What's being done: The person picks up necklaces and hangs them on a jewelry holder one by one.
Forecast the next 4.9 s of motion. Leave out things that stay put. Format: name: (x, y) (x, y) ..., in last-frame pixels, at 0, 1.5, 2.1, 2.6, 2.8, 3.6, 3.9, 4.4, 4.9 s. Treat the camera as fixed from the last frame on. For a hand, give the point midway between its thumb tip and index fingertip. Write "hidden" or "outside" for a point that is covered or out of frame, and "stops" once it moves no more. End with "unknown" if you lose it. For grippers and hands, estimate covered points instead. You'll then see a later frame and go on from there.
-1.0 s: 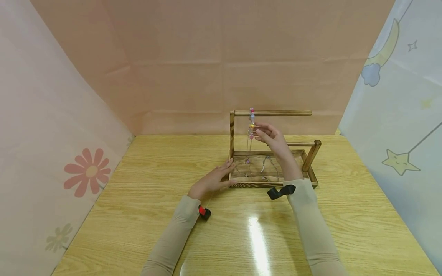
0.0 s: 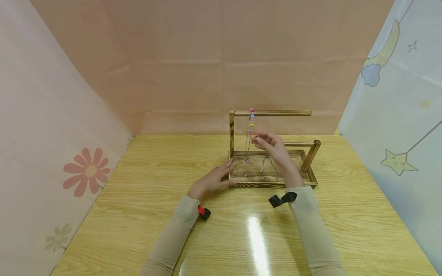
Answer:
right hand: (260, 136) (259, 146) (258, 150) (259, 151) (262, 150) (266, 151) (267, 152) (268, 153) (269, 156)

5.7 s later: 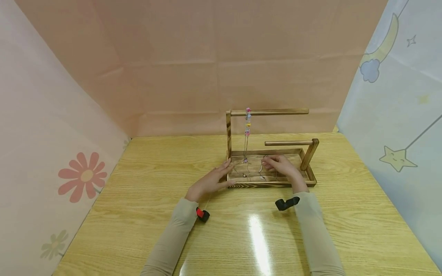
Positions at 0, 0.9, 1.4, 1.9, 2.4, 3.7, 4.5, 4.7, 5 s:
right hand: (268, 160) (267, 165) (263, 169) (264, 170) (268, 168) (268, 163) (268, 160) stops

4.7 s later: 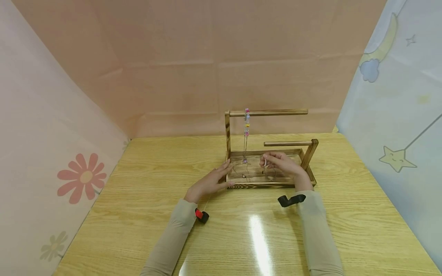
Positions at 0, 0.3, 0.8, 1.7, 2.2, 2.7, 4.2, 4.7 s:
thin silver chain necklace: (265, 168) (265, 168) (266, 167) (264, 166) (263, 165) (259, 164) (255, 158) (255, 154)
right hand: (267, 159) (267, 158) (268, 158) (267, 157) (266, 156) (263, 155) (262, 145) (261, 141)

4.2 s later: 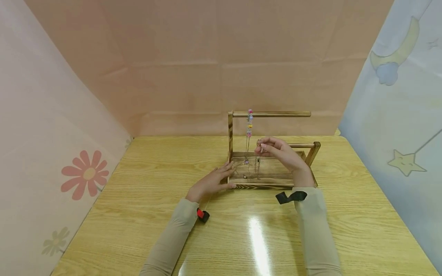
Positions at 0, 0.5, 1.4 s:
thin silver chain necklace: (258, 159) (257, 155) (257, 146)
right hand: (264, 146) (263, 142) (263, 130)

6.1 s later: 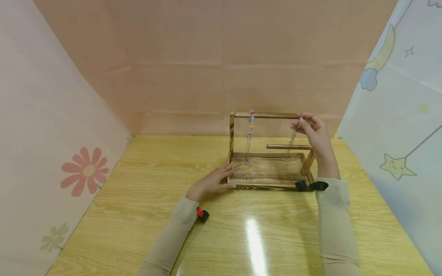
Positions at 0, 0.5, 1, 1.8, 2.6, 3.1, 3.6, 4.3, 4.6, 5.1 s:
thin silver chain necklace: (294, 135) (297, 135) (301, 134) (307, 132) (306, 132) (304, 131) (303, 131) (298, 131) (294, 132) (291, 132)
right hand: (304, 117) (308, 117) (313, 117) (319, 116) (318, 112) (317, 111) (314, 109) (309, 109) (306, 110) (302, 112)

